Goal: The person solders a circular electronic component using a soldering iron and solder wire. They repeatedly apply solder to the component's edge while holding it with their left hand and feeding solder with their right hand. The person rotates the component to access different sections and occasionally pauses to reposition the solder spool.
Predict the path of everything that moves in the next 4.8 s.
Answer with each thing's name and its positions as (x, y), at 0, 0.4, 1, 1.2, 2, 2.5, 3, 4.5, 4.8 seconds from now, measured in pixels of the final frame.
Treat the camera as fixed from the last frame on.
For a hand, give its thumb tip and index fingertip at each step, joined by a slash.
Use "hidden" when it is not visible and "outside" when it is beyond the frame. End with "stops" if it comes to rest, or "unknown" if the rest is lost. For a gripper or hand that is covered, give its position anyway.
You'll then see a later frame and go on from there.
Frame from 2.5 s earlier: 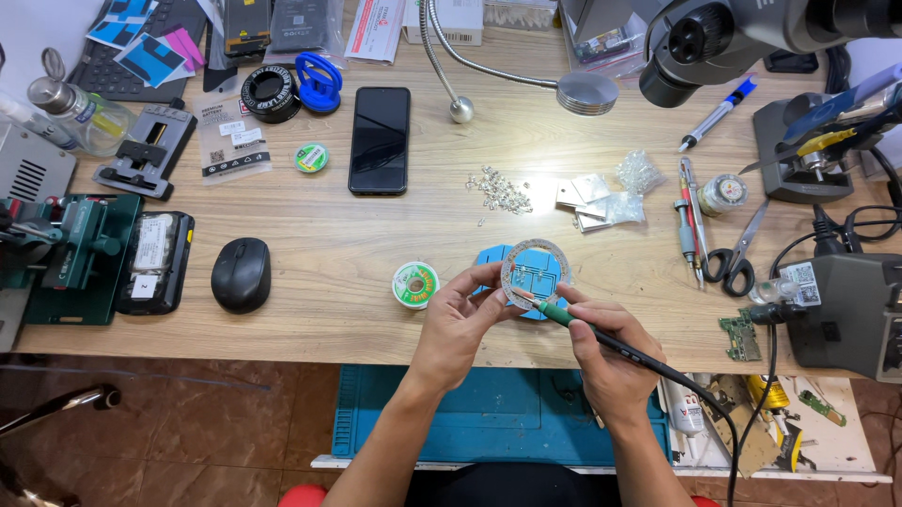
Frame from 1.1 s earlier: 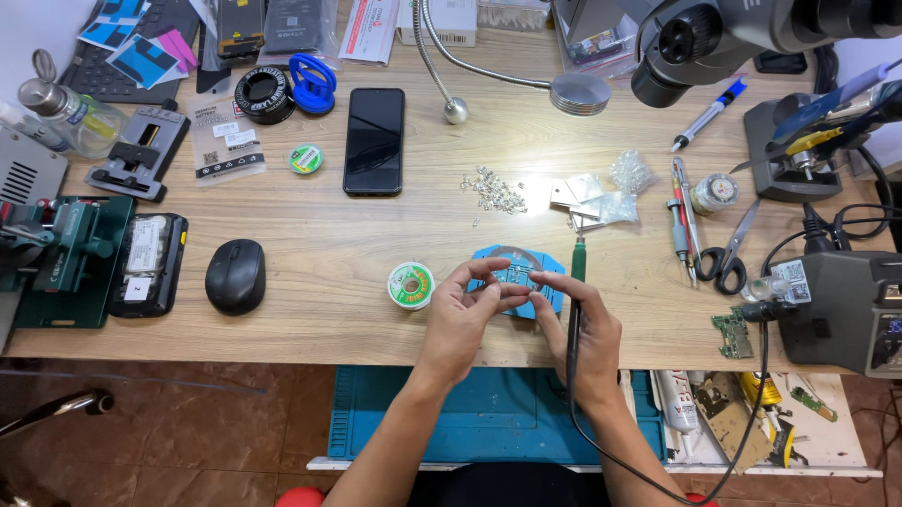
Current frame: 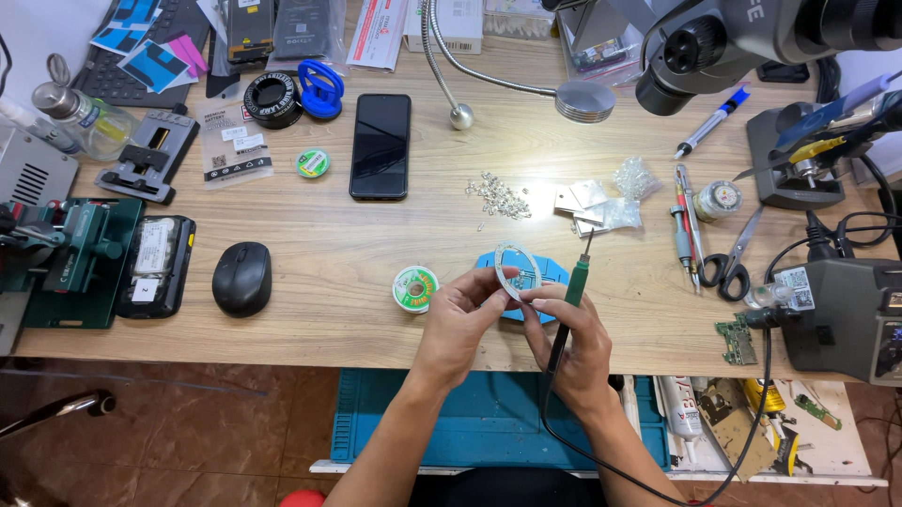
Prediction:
ring-shaped circuit board: (517, 273) (522, 278) (532, 284) (531, 284) (534, 287) (532, 286) (529, 282) (523, 284) (534, 282)
green and black soldering iron: (571, 307) (603, 321) (588, 334) (586, 334) (585, 337) (581, 340) (574, 348) (555, 286) (570, 285)
green and white solder wire spool: (414, 289) (414, 289) (414, 289) (414, 289) (414, 289) (414, 289) (414, 289) (409, 284) (427, 304)
left hand: (508, 294)/(514, 269) (504, 295)/(514, 271) (509, 300)/(520, 264) (508, 302)/(525, 278) (509, 306)/(529, 299) (508, 305)/(527, 281) (506, 303)/(526, 273) (419, 304)/(406, 253) (450, 305)/(436, 285)
right hand: (520, 305)/(534, 301) (597, 337)/(605, 280) (584, 328)/(580, 324) (583, 329)/(579, 325) (579, 330)/(577, 331) (572, 335)/(573, 331) (567, 344)/(568, 339) (501, 316)/(527, 270) (516, 311)/(541, 271)

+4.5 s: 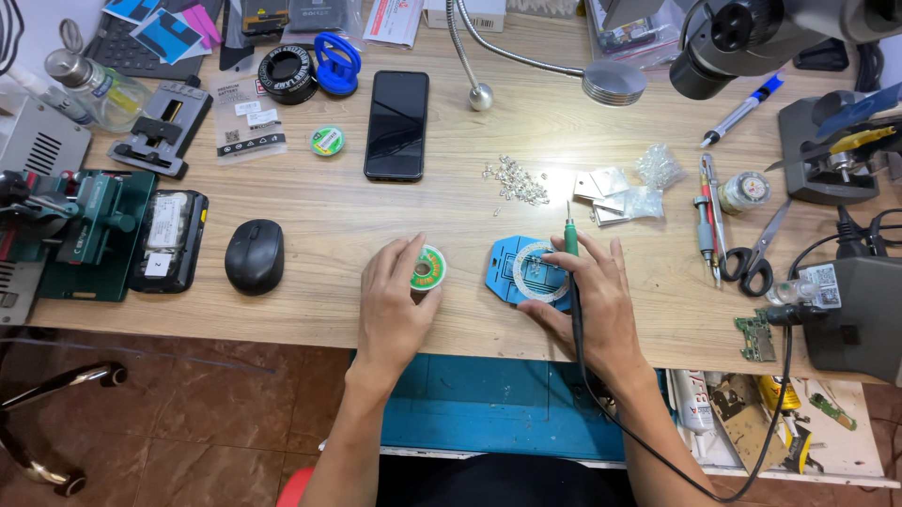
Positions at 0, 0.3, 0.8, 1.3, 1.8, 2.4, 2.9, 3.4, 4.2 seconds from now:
green and black soldering iron: (574, 275) (590, 275) (588, 271) (614, 292) (593, 314) stops
green and white solder wire spool: (424, 268) (443, 288) (470, 298) (484, 304) (497, 291) (499, 287) (501, 285) (461, 269) (445, 272)
left hand: (433, 288)/(422, 235) (466, 290)/(452, 270) (495, 292)/(500, 272) (500, 294)/(507, 289) (513, 291)/(514, 284) (514, 287)/(516, 282) (513, 285)/(516, 281) (480, 270)/(473, 255) (540, 300)/(526, 226)
right hand: (516, 304)/(545, 257) (533, 299)/(560, 259) (526, 303)/(560, 260) (603, 290)/(594, 261) (579, 305)/(577, 296) (575, 309)/(568, 299) (572, 312)/(563, 299) (575, 304)/(565, 295) (577, 305)/(569, 296)

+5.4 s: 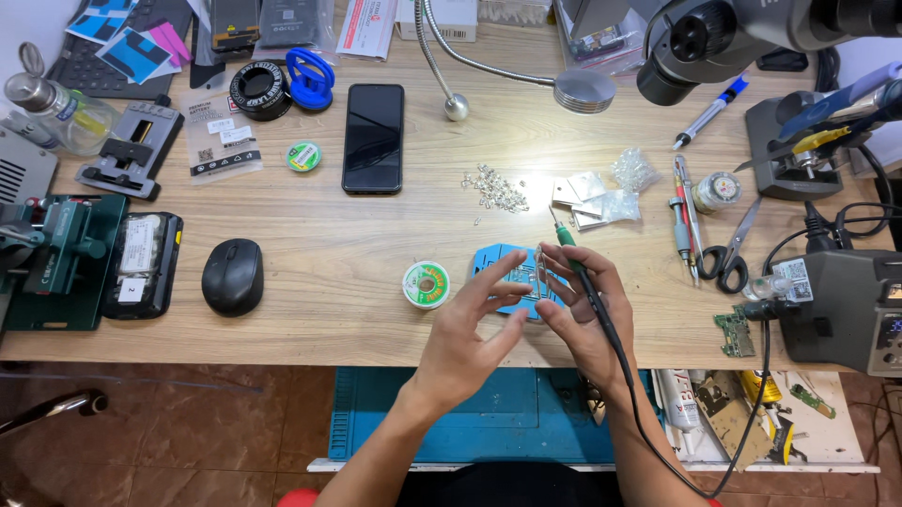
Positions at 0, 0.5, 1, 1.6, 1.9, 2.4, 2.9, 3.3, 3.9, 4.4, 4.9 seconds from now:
ring-shaped circuit board: (540, 279) (533, 276) (532, 273) (535, 272) (533, 272) (532, 269) (537, 274) (540, 285) (531, 292) (531, 284) (551, 256)
green and black soldering iron: (581, 273) (572, 275) (585, 272) (588, 326) (587, 327) (581, 332) (585, 329) (586, 335) (591, 295) (604, 285) (663, 294)
left hand: (525, 314)/(519, 250) (512, 299)/(508, 288) (511, 290)/(507, 263) (510, 292)/(506, 264) (507, 292)/(505, 263) (505, 292)/(506, 260) (508, 293)/(512, 264) (505, 295)/(514, 270) (508, 279)/(518, 260) (514, 273)/(525, 258) (553, 288)/(560, 228)
right hand: (536, 303)/(565, 251) (511, 313)/(556, 253) (556, 287)/(572, 242) (578, 326)/(580, 313) (575, 327)/(575, 312) (568, 330)/(571, 321) (575, 332)/(574, 317) (575, 337)/(576, 322) (550, 292)/(569, 270) (558, 274)/(585, 265) (630, 282)/(650, 271)

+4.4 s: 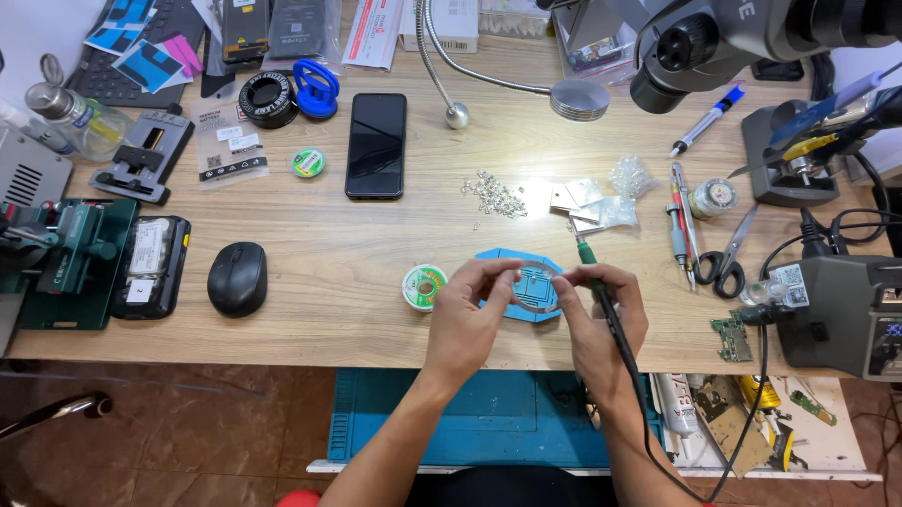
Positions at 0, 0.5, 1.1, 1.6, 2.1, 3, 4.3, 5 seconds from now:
ring-shaped circuit board: (527, 286) (548, 260) (539, 249) (526, 276) (512, 283) (513, 265) stops
green and black soldering iron: (599, 287) (656, 296) (596, 276) (570, 274) (551, 274) (566, 316) (553, 331) (559, 335)
left hand: (510, 275)/(522, 260) (551, 291)/(557, 232) (516, 262)/(517, 246) (497, 281)/(506, 266) (496, 293)/(497, 270) (481, 281)/(490, 263) (484, 278)/(491, 257) (488, 284)/(496, 260)
right hand: (554, 276)/(581, 267) (625, 285)/(643, 273) (537, 289)/(578, 253) (511, 313)/(555, 256) (497, 319)/(532, 259) (559, 317)/(559, 308) (540, 337)/(544, 327) (552, 343)/(556, 335)

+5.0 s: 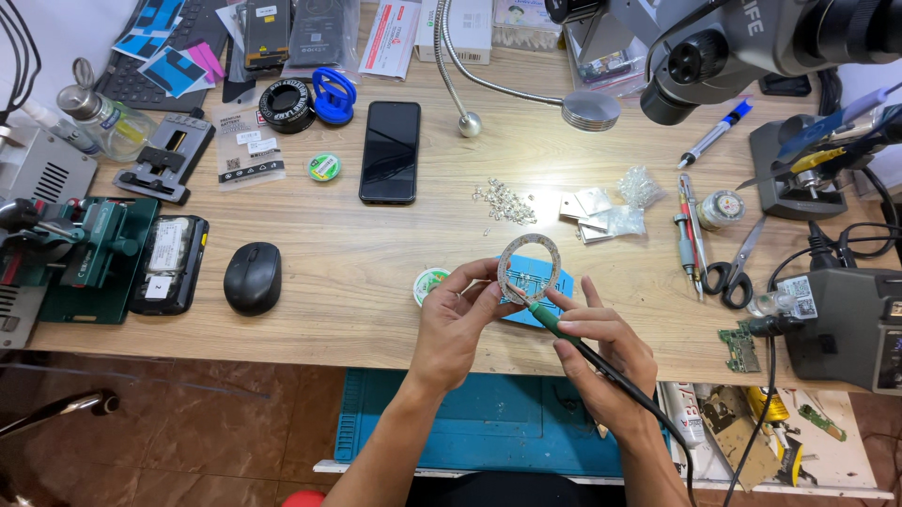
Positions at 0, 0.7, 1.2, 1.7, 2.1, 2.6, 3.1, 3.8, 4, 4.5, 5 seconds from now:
ring-shaped circuit board: (528, 269) (525, 271) (525, 267) (525, 268) (525, 267) (527, 266) (517, 267) (524, 246) (522, 243) (540, 248) (541, 258)
green and black soldering iron: (569, 337) (571, 331) (572, 322) (573, 324) (573, 323) (574, 319) (594, 300) (601, 270) (606, 267) (598, 268) (607, 274)
left hand: (500, 286)/(508, 263) (499, 288)/(499, 277) (500, 284)/(499, 273) (503, 284)/(500, 276) (504, 279)/(499, 275) (505, 283)/(504, 270) (495, 279)/(510, 265) (541, 263)/(509, 210) (533, 270)/(514, 211) (510, 258)/(532, 230) (501, 262)/(525, 233)
right hand: (562, 344)/(566, 337) (560, 337)/(566, 330) (562, 327)/(567, 321) (562, 329)/(568, 324) (563, 327)/(567, 320) (564, 323)/(568, 319) (578, 296)/(570, 273) (573, 261)/(584, 236) (577, 257)/(586, 234) (563, 260)/(577, 239) (569, 256)/(586, 242)

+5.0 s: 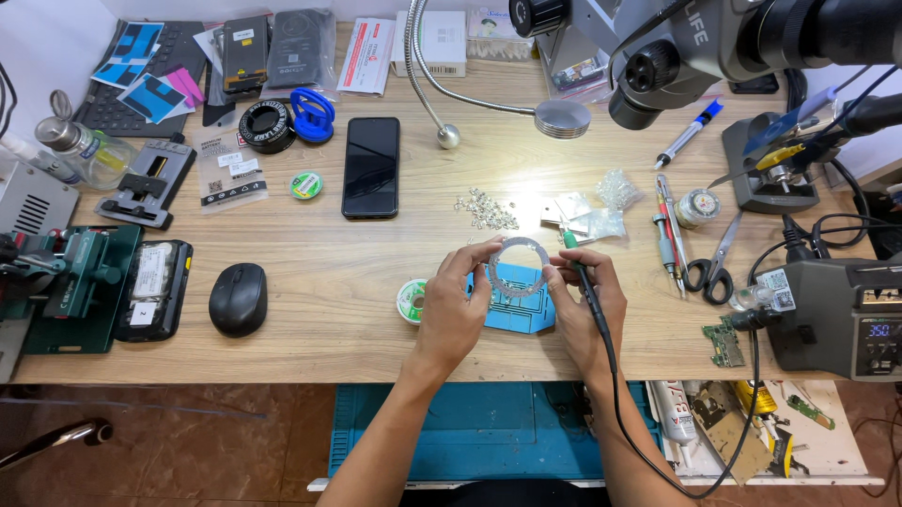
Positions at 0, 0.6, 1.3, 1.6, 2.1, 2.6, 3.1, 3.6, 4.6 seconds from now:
green and black soldering iron: (584, 279) (578, 297) (544, 330) (571, 327) (565, 329) (551, 338) (553, 337) (553, 337) (535, 344)
left hand: (480, 272)/(501, 243) (515, 279)/(508, 267) (499, 287)/(499, 273) (491, 286)/(491, 278) (489, 290)/(491, 277) (482, 288)/(485, 276) (480, 292)/(488, 279) (480, 292)/(486, 279) (477, 285)/(482, 274)
right hand: (546, 263)/(562, 248) (539, 284)/(558, 281) (520, 315)/(520, 315) (561, 330)/(558, 307) (547, 331)/(552, 318) (532, 338)/(534, 325) (536, 339)/(542, 323) (537, 339)/(542, 324) (520, 346)/(519, 329)

